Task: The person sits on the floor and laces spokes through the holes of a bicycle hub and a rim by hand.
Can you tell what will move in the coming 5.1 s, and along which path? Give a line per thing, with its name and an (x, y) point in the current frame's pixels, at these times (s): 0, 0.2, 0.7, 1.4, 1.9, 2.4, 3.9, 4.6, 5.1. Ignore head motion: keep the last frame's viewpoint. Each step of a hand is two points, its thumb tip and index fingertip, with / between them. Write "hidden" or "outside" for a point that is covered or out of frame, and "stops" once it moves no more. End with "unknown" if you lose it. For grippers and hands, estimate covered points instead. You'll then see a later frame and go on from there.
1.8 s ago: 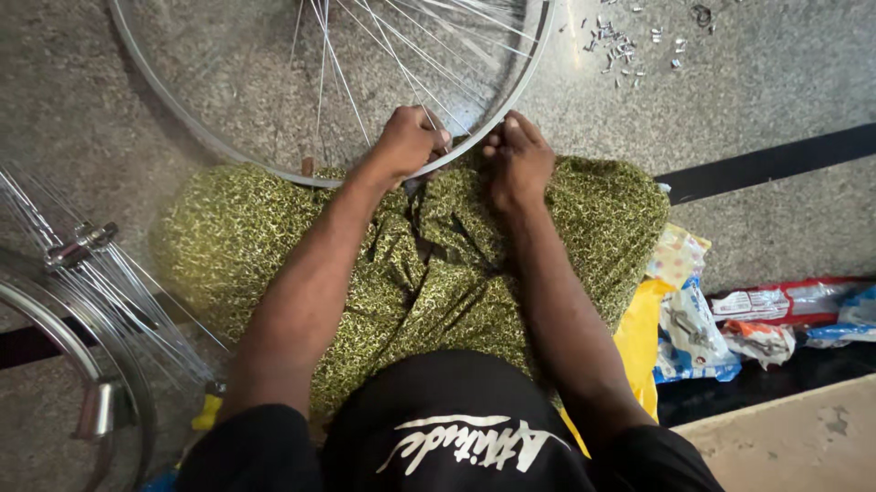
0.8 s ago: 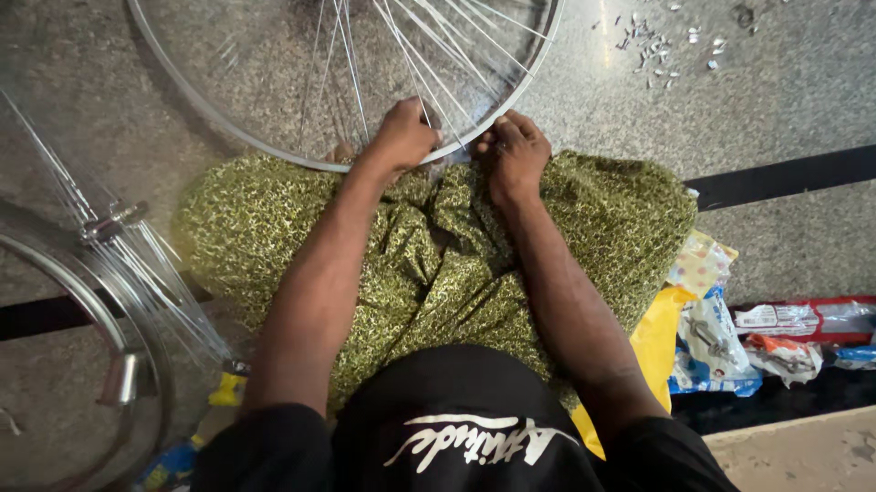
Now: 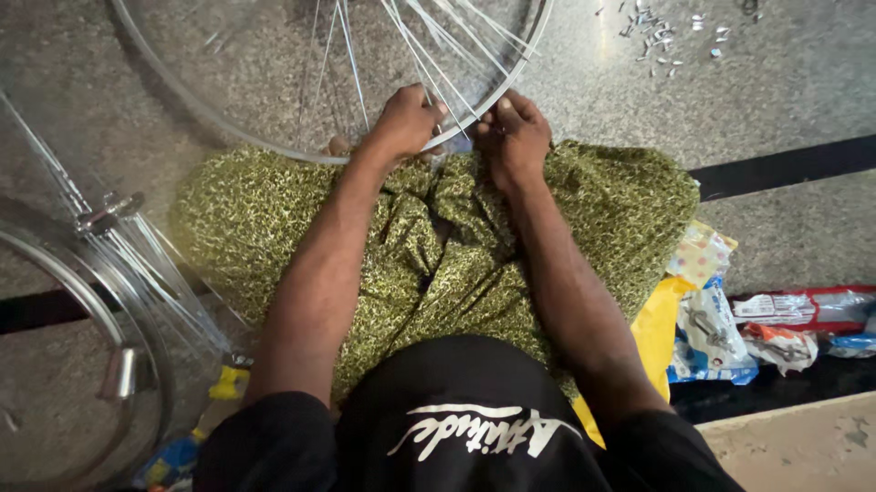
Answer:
partly laced silver bicycle wheel: (334, 30) (330, 27) (341, 29) (335, 39) (331, 39) (331, 41) (339, 4) outside (361, 4)
left hand: (444, 109)/(438, 115) (438, 109)/(434, 106) (456, 103)/(444, 95) (459, 103)/(448, 101) (458, 103)/(448, 102) (460, 111)/(450, 110) (463, 84)/(461, 82) (433, 130)/(424, 122) (410, 76)/(412, 69)
right hand: (505, 106)/(496, 94) (478, 140)/(474, 127) (460, 146)/(459, 136) (464, 139)/(468, 131) (466, 139)/(465, 122) (475, 131)/(460, 128) (475, 143)/(471, 126) (517, 118)/(510, 110) (508, 105)/(507, 106)

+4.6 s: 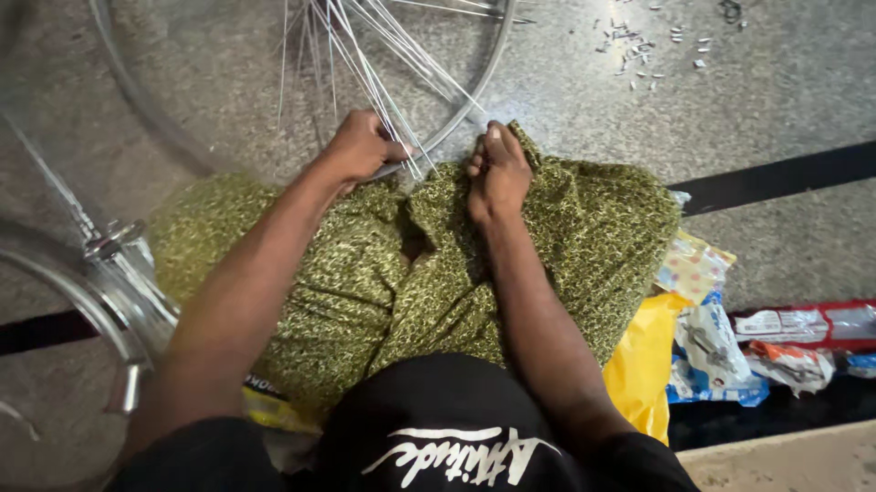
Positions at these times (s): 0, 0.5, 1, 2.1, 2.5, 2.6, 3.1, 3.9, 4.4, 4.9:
partly laced silver bicycle wheel: (307, 36) (334, 38) (326, 54) (323, 57) (317, 70) (314, 70) (310, 73) (314, 65) (317, 48) (315, 32)
left hand: (408, 149)/(401, 142) (386, 99)/(390, 93) (424, 124)/(419, 119) (417, 135)/(420, 121) (412, 122)/(412, 109) (412, 121)/(413, 108) (425, 117)/(412, 108) (430, 121)/(415, 113) (433, 117)/(415, 112) (430, 112)/(420, 101)
right hand: (493, 131)/(488, 124) (483, 120)/(483, 121) (488, 117)/(485, 106) (476, 139)/(475, 120) (439, 163)/(437, 155) (441, 164)/(439, 155) (437, 164)/(439, 150) (449, 153)/(451, 137) (455, 147)/(448, 133) (456, 141)/(446, 145)

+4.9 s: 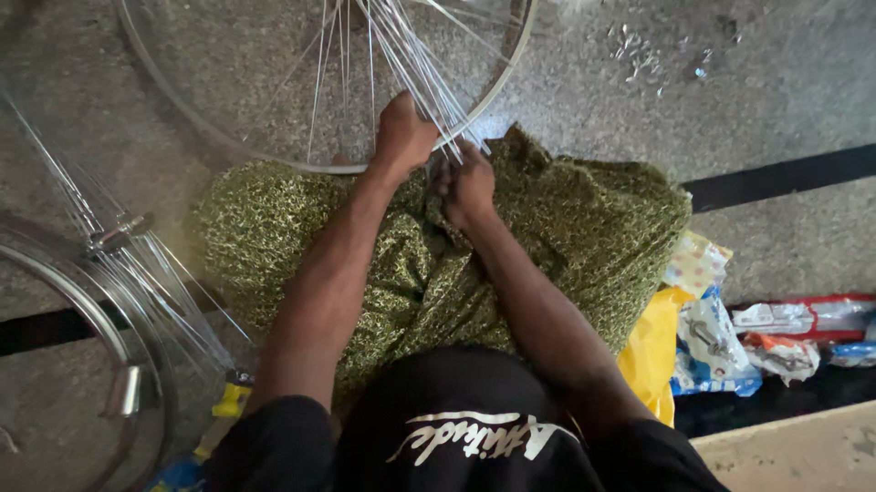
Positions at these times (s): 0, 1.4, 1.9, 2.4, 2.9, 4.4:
partly laced silver bicycle wheel: (328, 33) outside outside outside outside outside
left hand: (438, 119)/(427, 107) (388, 62)/(384, 57) (378, 52)/(370, 41) (368, 36)/(374, 48) (377, 41)/(373, 48) (382, 46)/(378, 43)
right hand: (462, 147)/(453, 151) (357, 24)/outside (394, 14)/(405, 0) (360, 18)/(367, 30) outside outside

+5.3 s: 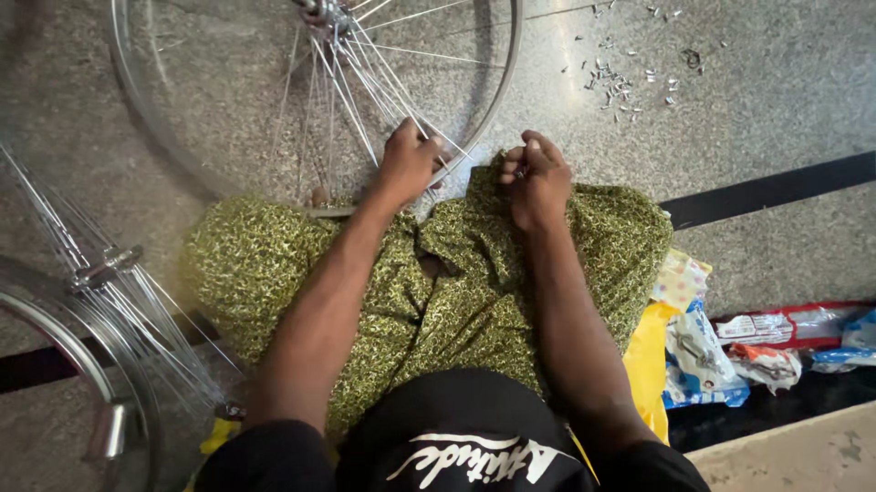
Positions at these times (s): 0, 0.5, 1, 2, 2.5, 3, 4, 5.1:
partly laced silver bicycle wheel: (318, 48) (326, 60) (336, 63) (318, 73) (319, 72) (318, 76) (324, 70) (309, 64)
left hand: (436, 139)/(432, 141) (449, 150)/(435, 147) (451, 135)/(442, 139) (444, 133)/(429, 134) (444, 136)/(429, 137) (446, 136)/(429, 137) (445, 138)/(428, 138) (390, 148)/(369, 125)
right hand: (530, 142)/(523, 129) (506, 143)/(500, 135) (494, 145)/(489, 137) (451, 177)/(452, 169) (454, 172)/(453, 163) (459, 163)/(454, 165) (470, 159)/(446, 152) (471, 161)/(461, 156)

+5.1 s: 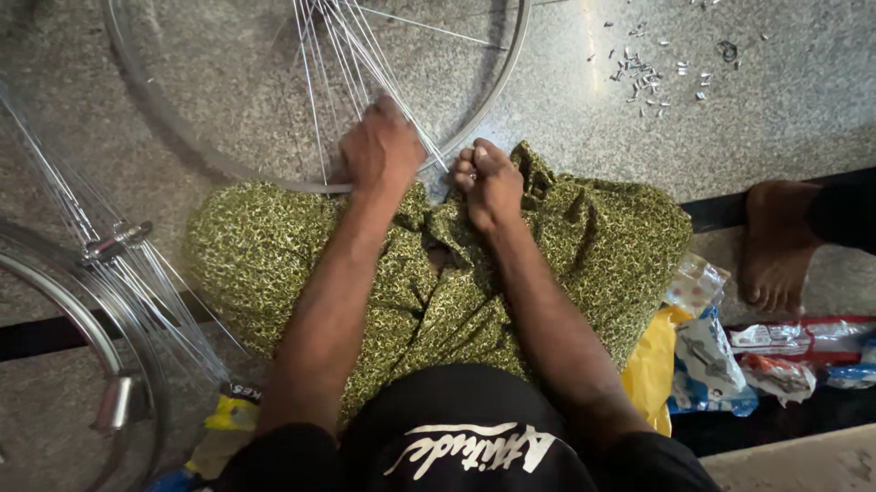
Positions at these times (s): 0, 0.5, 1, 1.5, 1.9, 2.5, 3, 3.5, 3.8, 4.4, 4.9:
partly laced silver bicycle wheel: (318, 41) outside outside outside outside (363, 12) (376, 153) (375, 130) (370, 69) outside outside
left hand: (400, 131)/(379, 106) (463, 131)/(458, 125) (451, 149)/(450, 146) (456, 121)/(449, 122) (465, 116)/(455, 120) (474, 124)/(463, 125) unknown
right hand: (484, 147)/(474, 141) (506, 139)/(503, 128) (491, 142)/(491, 132) (467, 161)/(468, 156) (474, 158)/(474, 152) (491, 151)/(485, 149) (499, 165)/(498, 161) (489, 160)/(496, 142) (510, 141)/(497, 155) outside (423, 77)/(426, 68)

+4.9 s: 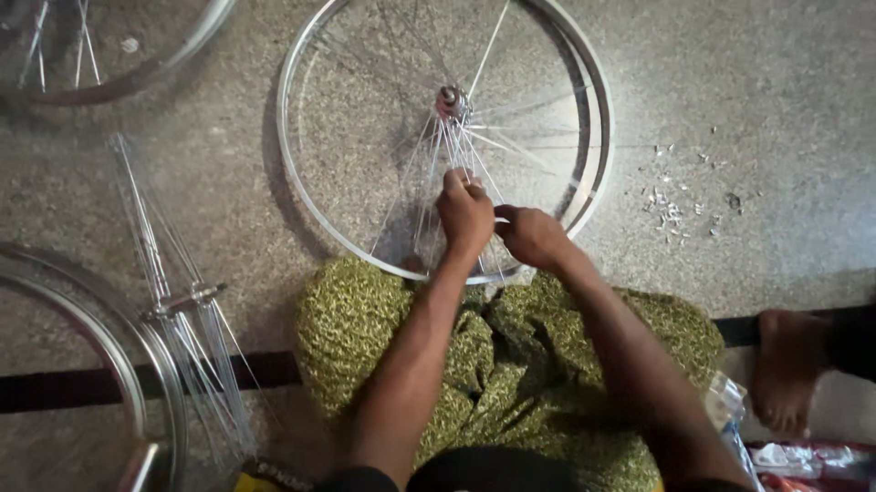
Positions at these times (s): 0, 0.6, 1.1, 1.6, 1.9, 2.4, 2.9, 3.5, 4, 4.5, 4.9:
partly laced silver bicycle wheel: (446, 120) (447, 121) (428, 110) (448, 128) (445, 138) (442, 137) (439, 140) (439, 143) stops
left hand: (475, 181)/(469, 171) (500, 183)/(487, 171) (509, 201)/(504, 208) (516, 234)/(504, 246) (521, 236)/(510, 246) (516, 231)/(507, 237) (516, 229)/(505, 235) (517, 232)/(505, 236) (517, 232)/(506, 238) (512, 234)/(499, 239) (467, 235)/(452, 210)
right hand: (491, 217)/(490, 208) (512, 97)/(510, 98) (582, 236)/(574, 218) (556, 240)/(551, 237) (558, 232)/(555, 230) (529, 258)/(531, 254) (526, 260)/(528, 256) (539, 252)/(526, 250) (527, 252)/(517, 240) (521, 261)/(519, 247) (530, 265)/(521, 256)

